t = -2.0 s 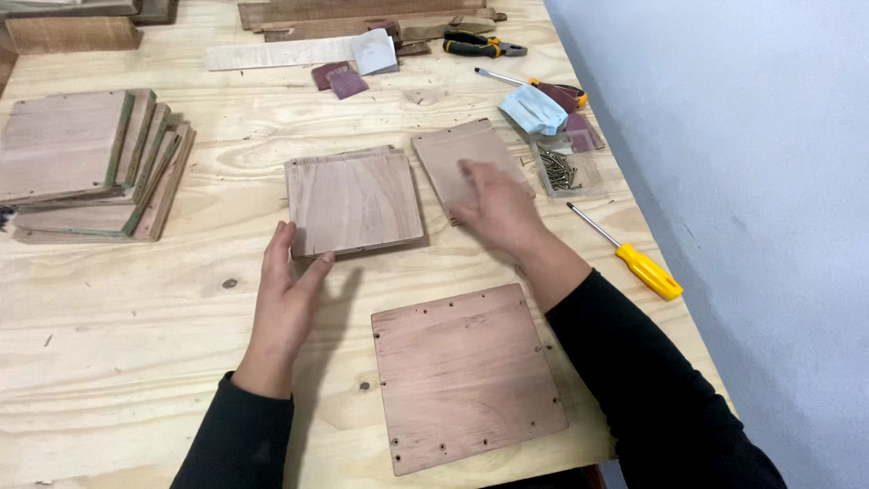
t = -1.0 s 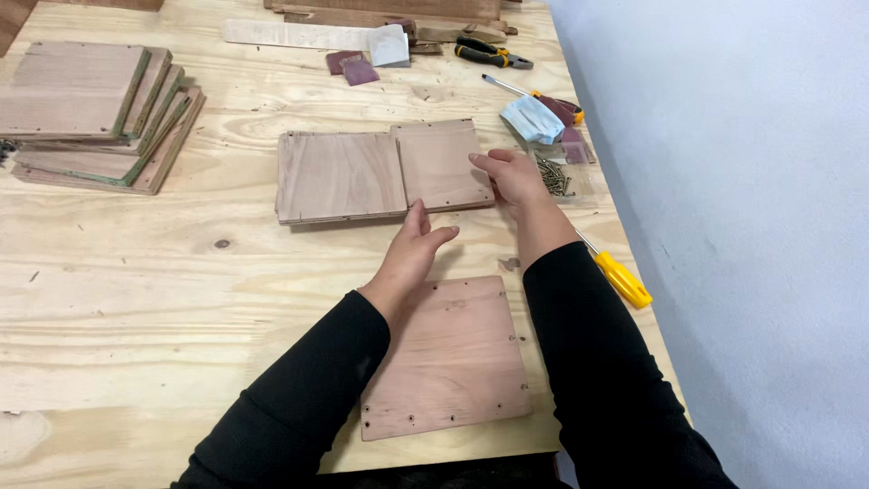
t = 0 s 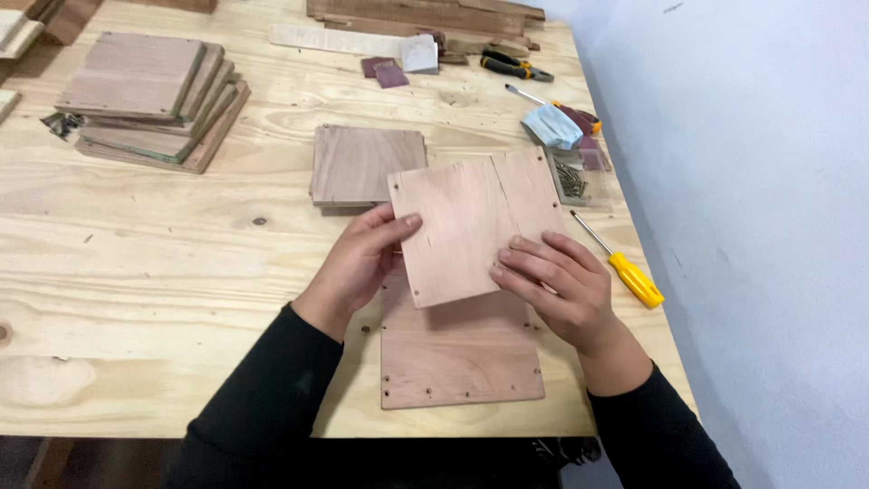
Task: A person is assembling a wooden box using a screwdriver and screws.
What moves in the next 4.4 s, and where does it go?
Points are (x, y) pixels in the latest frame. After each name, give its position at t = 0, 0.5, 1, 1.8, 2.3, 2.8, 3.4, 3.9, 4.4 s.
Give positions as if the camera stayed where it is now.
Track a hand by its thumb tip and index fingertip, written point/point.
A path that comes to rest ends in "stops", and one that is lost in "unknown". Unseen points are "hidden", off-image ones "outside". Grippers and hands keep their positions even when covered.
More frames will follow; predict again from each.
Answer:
rectangular plywood side panel: (478, 225) (481, 226) (463, 240) (463, 241) (468, 237) (462, 241) (474, 252) (595, 193) (535, 212)
square plywood base panel with holes: (459, 340) (459, 340) (459, 340) (459, 340) (459, 340) (459, 340) (459, 340) (463, 360) (468, 382)
left hand: (414, 218)/(427, 211) (417, 240)/(424, 227) (412, 244)/(421, 221) (409, 248)/(414, 222) (417, 248)/(419, 228) (417, 245)/(417, 227) (436, 260)/(430, 242) (446, 352)/(402, 299) (450, 472)/(451, 371)
right hand: (504, 278)/(493, 274) (552, 240)/(560, 221) (516, 262)/(520, 244) (521, 261)/(528, 248) (523, 254)/(532, 240) (518, 259)/(525, 243) (509, 275)/(512, 255) (609, 254)/(613, 258) (567, 261)/(567, 261)

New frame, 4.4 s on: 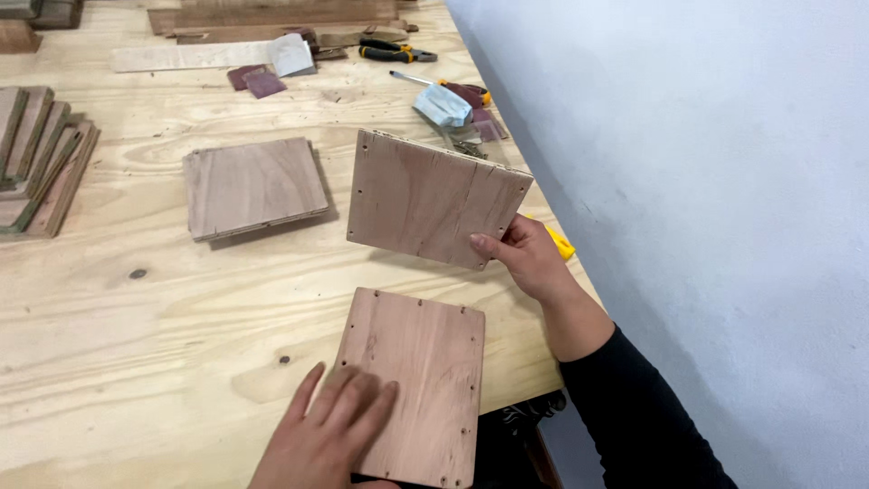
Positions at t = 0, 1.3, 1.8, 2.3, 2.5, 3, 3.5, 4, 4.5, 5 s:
rectangular plywood side panel: (434, 198) (455, 178) (349, 191) (351, 189) (351, 193) (355, 202) (356, 201) (361, 203) (365, 202) (317, 190)
square plywood base panel with holes: (409, 384) (348, 306) (353, 309) (349, 290) (348, 293) (352, 291) (357, 291) (362, 293) (366, 294) (337, 268)
left hand: (408, 481)/(388, 380) (311, 330)/(308, 287) (325, 328)/(324, 286) (319, 305)/(227, 199) (323, 307)/(274, 212) (324, 320)/(299, 256) (328, 324)/(302, 260) (336, 327)/(314, 270) (343, 328)/(321, 279) (322, 310)/(289, 266)
right hand: (476, 239)/(477, 239) (472, 200)/(488, 177) (395, 173)/(378, 170) (400, 172)/(383, 177) (400, 176)/(385, 178) (399, 187)/(384, 184) (410, 191)/(392, 193) (416, 191)/(394, 194) (415, 192)/(394, 194) (456, 129)/(457, 105)

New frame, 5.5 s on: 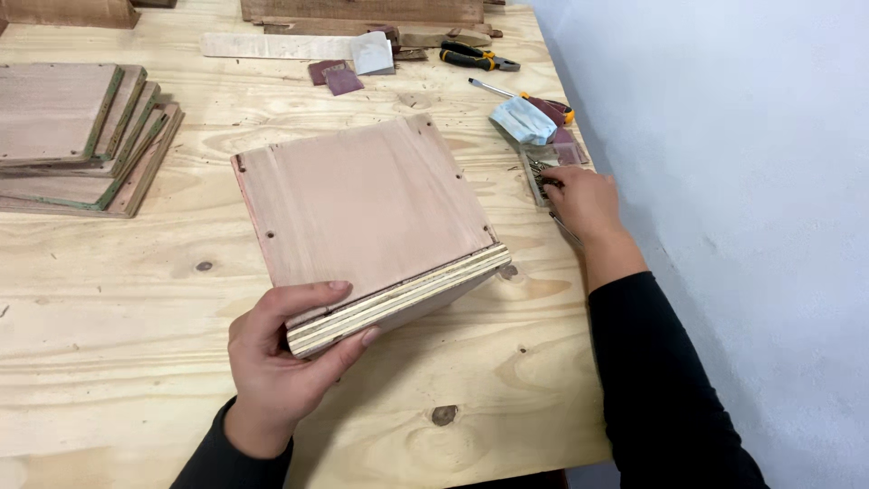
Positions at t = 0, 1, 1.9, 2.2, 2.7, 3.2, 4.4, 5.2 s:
rectangular plywood side panel: (364, 211) (363, 213) (361, 209) (362, 210) (368, 213) (364, 212) (347, 209) (342, 222)
small metal screw: hidden (543, 236) (488, 267) (490, 273) (492, 274) (505, 273) (487, 260) (482, 270)
right hand: (548, 186)/(541, 174) (547, 228)/(552, 236) (485, 273)/(494, 274) (487, 281)/(503, 243) (494, 285)/(496, 219) (502, 285)/(506, 223) (583, 153)/(577, 145) (549, 198)/(544, 195)

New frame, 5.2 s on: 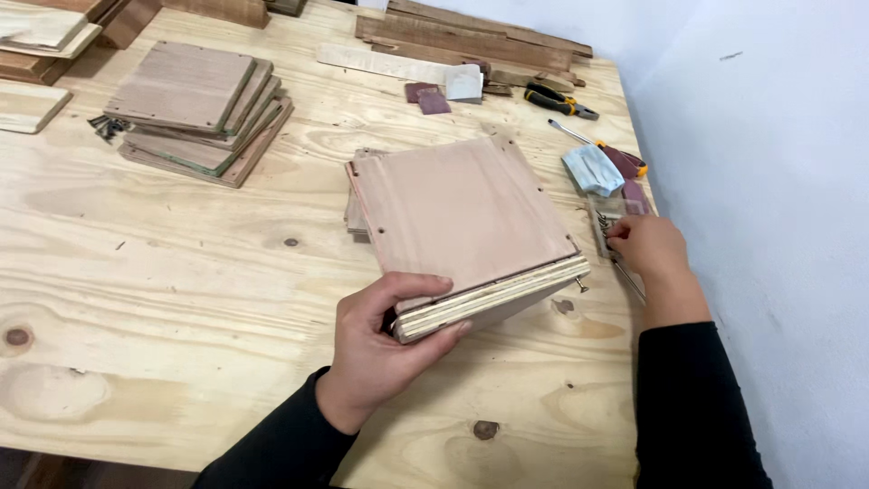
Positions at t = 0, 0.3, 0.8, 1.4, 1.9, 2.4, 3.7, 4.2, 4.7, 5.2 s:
small metal screw: (581, 284) (583, 287) (584, 287) (585, 287) (582, 286) (580, 287) (579, 276) (571, 262) stops
small metal screw: hidden hidden (557, 276) (518, 311) (477, 349) (431, 390) (447, 335) (454, 330) stops
right hand: (614, 241)/(609, 238) (614, 245)/(614, 247) (559, 261)/(568, 257) (474, 412)/(468, 391) (495, 374)/(474, 360) (457, 413)/(441, 398) (450, 361)/(447, 342) (454, 346)/(468, 310) (447, 340)/(463, 303) (454, 341)/(467, 307)

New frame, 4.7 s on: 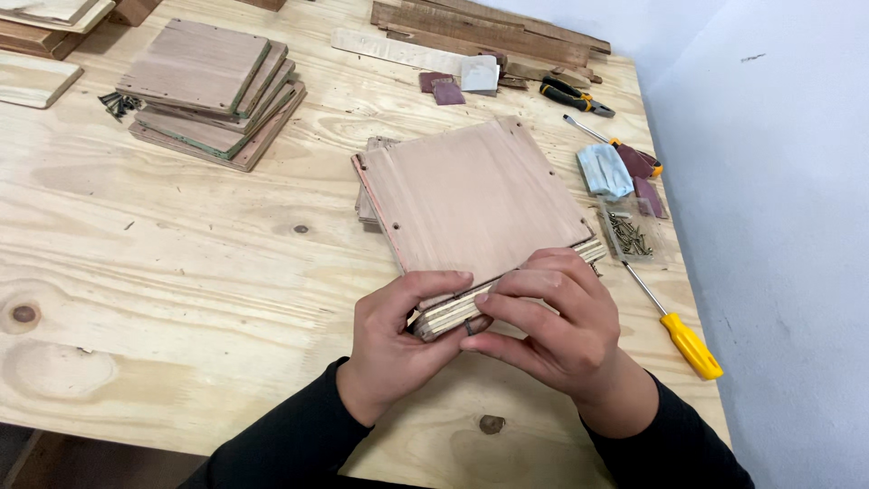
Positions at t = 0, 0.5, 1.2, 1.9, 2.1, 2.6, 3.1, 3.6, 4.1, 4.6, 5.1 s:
square plywood base panel with holes: (511, 288) (509, 285) (511, 293) (509, 297) (515, 302) (524, 297) (524, 294) (530, 283) stops
yellow-handled screwdriver: (672, 322) (672, 322) (669, 320) (668, 370) (655, 388) (640, 423) (644, 429) (599, 419) (592, 418) (599, 407) (597, 409)
small metal screw: (596, 270) (597, 267) (598, 260) (598, 273) (605, 283) (612, 275) (611, 278) (610, 261) (604, 250) (606, 252) (609, 256)
small metal screw: (470, 327) (469, 326) (470, 316) (466, 324) (475, 329) (490, 329) (483, 324) (503, 320) (495, 308) stops
left hand: (483, 325)/(462, 282) (481, 321)/(462, 281) (482, 317)/(462, 276) (477, 315)/(460, 279) (482, 322)/(467, 287) (494, 316)/(480, 285) (491, 313)/(480, 278) (507, 304)/(490, 276) (503, 298)/(482, 268) (504, 299)/(486, 271) (508, 301)/(492, 268)
right hand: (464, 338)/(482, 301) (471, 340)/(486, 305) (678, 348)/(691, 324) (686, 421)/(688, 395) (675, 435)/(674, 407) (658, 466)/(667, 433) (662, 471)/(670, 439) (623, 472)/(642, 434) (612, 465)/(639, 442) (643, 459)/(649, 421) (608, 451)/(642, 423)

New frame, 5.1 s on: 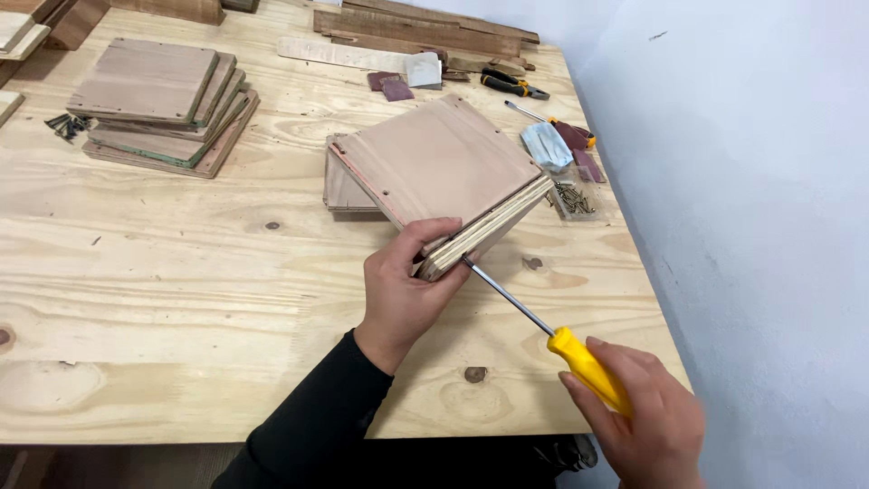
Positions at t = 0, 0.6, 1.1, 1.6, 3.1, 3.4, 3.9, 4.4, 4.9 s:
rectangular plywood side panel: (434, 168) (431, 170) (433, 169) (434, 170) (434, 167) (435, 169) (443, 164) (448, 168) (453, 172)
square plywood base panel with holes: (487, 230) (486, 231) (487, 230) (487, 232) (486, 231) (487, 234) (493, 236) (496, 242) (503, 249)
yellow-handled screwdriver: (561, 341) (554, 339) (557, 335) (561, 334) (622, 283) (615, 285) (620, 295) (613, 298) (612, 305)
small metal screw: (550, 200) (546, 202) hidden hidden (551, 204) (551, 204) (556, 212) (558, 217) (565, 223)
left hand: (472, 253)/(455, 225) (471, 255)/(455, 228) (472, 253)/(456, 227) (472, 253)/(456, 228) (469, 255)/(452, 227) (472, 261)/(456, 231) (474, 266)/(459, 237) (477, 269)/(463, 242) (484, 280)/(473, 253)
right hand: (574, 371)/(597, 340) (563, 369)/(582, 336) (560, 369)/(575, 334) (581, 351)/(562, 325) (626, 299)/(646, 282) (634, 298)/(626, 285) (632, 305)/(636, 295) (620, 309)/(613, 301) (617, 320)/(611, 310)

